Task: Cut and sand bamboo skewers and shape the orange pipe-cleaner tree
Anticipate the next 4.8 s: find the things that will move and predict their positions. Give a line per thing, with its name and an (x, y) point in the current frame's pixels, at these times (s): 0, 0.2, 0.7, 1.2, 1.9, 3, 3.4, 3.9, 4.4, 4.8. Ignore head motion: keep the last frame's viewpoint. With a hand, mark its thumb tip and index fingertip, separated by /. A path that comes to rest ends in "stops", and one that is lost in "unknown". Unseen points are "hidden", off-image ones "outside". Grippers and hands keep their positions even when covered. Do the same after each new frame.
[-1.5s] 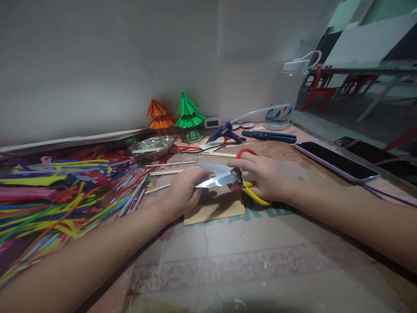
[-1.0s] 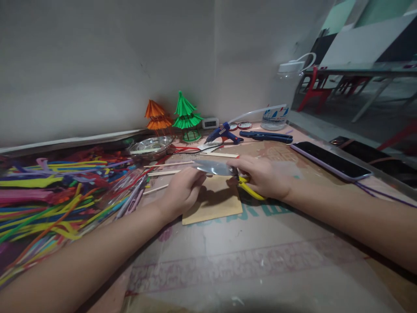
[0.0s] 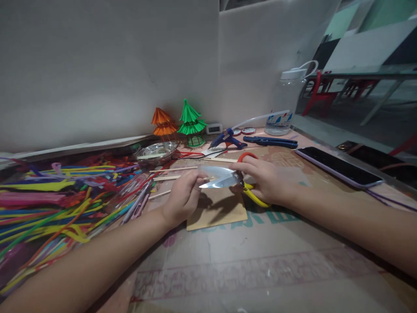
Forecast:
left hand: (203, 179)/(208, 184) (203, 181)/(209, 187) (205, 184)/(210, 190) (206, 181)/(210, 182) (208, 179)/(215, 184) (208, 184)/(215, 186) (205, 182)/(213, 184) (207, 183)/(213, 184) (210, 183)/(216, 179) (209, 182)/(216, 178)

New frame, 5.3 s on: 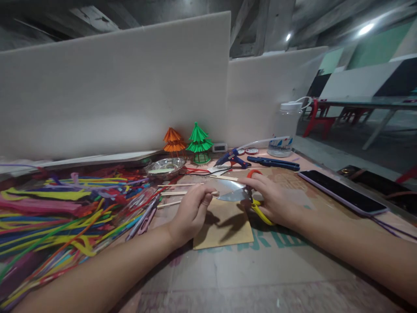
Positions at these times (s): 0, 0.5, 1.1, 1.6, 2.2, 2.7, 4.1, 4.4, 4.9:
scissors with red and yellow handles: (248, 193) (245, 201) (244, 200) (244, 201) (250, 189) (247, 190) (244, 203) stops
thin bamboo stick: (203, 193) hidden hidden hidden (200, 201) (182, 189) hidden hidden hidden
left hand: (211, 194)/(217, 196) (213, 200)/(220, 204) (214, 202)/(222, 204) (211, 205)/(218, 211) (227, 215)/(214, 222) (199, 187)/(206, 201) (218, 205)/(226, 206) stops
right hand: (242, 201)/(237, 183) (242, 207)/(234, 191) (241, 210)/(234, 191) (242, 208)/(234, 193) (240, 199)/(239, 185) (240, 197)/(238, 184) (237, 214)/(231, 194) (237, 214)/(231, 194) (239, 213)/(233, 198)

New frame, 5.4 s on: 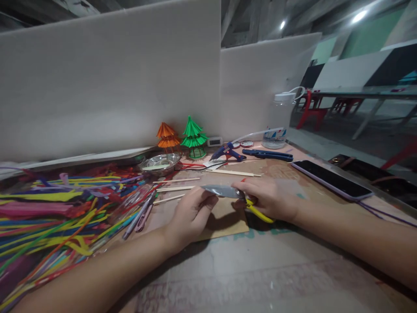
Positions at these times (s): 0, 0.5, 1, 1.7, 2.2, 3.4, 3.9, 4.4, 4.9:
scissors with red and yellow handles: (241, 195) (246, 180) (238, 193) (239, 194) (236, 194) (241, 182) (240, 182) (245, 186) (237, 194)
thin bamboo stick: hidden (198, 188) hidden hidden hidden (195, 187) (186, 188) (189, 188) hidden
left hand: (214, 197)/(221, 197) (211, 189)/(218, 192) (213, 194)/(219, 194) (213, 195)/(219, 196) (208, 197)/(218, 196) (208, 186)/(214, 191) (204, 188)/(204, 197) (204, 187)/(210, 193) (211, 196)/(217, 195)
right hand: (236, 205)/(230, 191) (235, 187)/(233, 172) (233, 204)/(226, 184) (233, 205)/(228, 189) (231, 208)/(226, 189) (232, 193)/(231, 175) (231, 192)/(229, 176) (235, 196)/(231, 179) (232, 204)/(227, 184)

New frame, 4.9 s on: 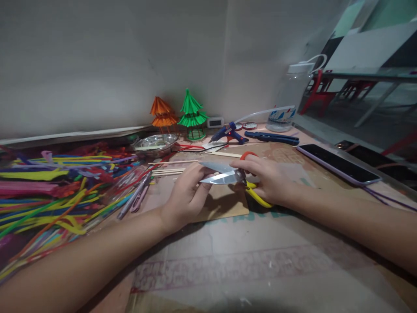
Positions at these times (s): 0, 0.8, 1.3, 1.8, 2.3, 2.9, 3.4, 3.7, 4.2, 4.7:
scissors with red and yellow handles: (240, 177) (241, 178) (252, 149) (257, 143) (250, 151) (250, 151) (260, 151) (255, 153) (241, 175) (239, 174)
thin bamboo stick: hidden hidden (189, 169) (170, 168) stops
thin bamboo stick: (223, 154) (223, 154) (223, 154) (223, 154) (230, 153) (230, 153) (218, 112) (220, 142) hidden hidden
left hand: (211, 178)/(219, 177) (214, 178)/(219, 180) (188, 161)/(195, 159) (218, 158)/(220, 162) (219, 156)/(219, 158) (220, 155)/(220, 157) (215, 116)/(218, 106) (217, 144)/(219, 153) (208, 176)/(217, 172) (209, 178)/(220, 173)
right hand: (234, 187)/(228, 166) (234, 189)/(228, 171) (242, 155)/(244, 144) (247, 150)/(248, 140) (241, 157)/(241, 145) (242, 158)/(241, 146) (248, 157)/(245, 147) (245, 160)/(243, 148) (234, 185)/(228, 167) (233, 185)/(227, 167)

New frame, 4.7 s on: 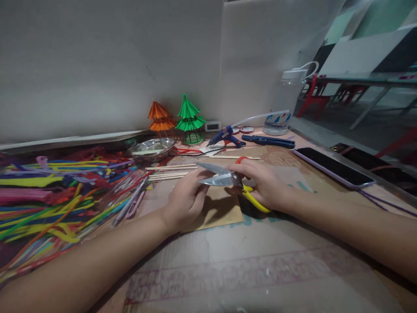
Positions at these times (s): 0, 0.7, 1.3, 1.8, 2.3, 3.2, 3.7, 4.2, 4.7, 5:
left hand: (205, 183)/(216, 178) (207, 185)/(219, 182) (205, 175)/(212, 179) (203, 183)/(211, 187) (203, 185)/(212, 187) (207, 181)/(215, 179) (206, 183)/(217, 181) (208, 182)/(219, 181) (209, 183)/(219, 184) (209, 180)/(219, 177)

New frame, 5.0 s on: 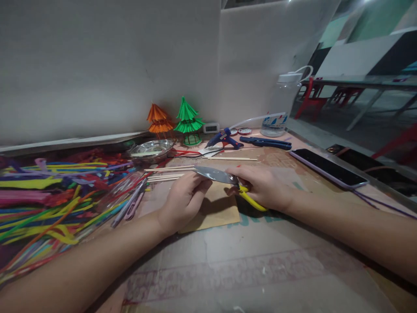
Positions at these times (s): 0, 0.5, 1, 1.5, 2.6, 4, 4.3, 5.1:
scissors with red and yellow handles: (235, 181) (240, 166) (237, 169) (235, 173) (234, 179) (234, 182) (235, 182) (238, 175)
thin bamboo stick: hidden (182, 158) (182, 148) (195, 173) hidden hidden hidden (200, 172)
left hand: (207, 181)/(217, 178) (191, 156)/(203, 168) (197, 152)/(201, 138) (207, 172)/(217, 172) (211, 178)/(214, 185) (207, 181)/(212, 189) (210, 179)/(213, 189) (207, 171)/(212, 181)
right hand: (228, 192)/(224, 176) (230, 175)/(230, 163) (228, 179)/(228, 167) (229, 186)/(225, 166) (227, 191)/(223, 171) (229, 194)/(222, 174) (230, 192)/(222, 174) (229, 187)/(223, 165)

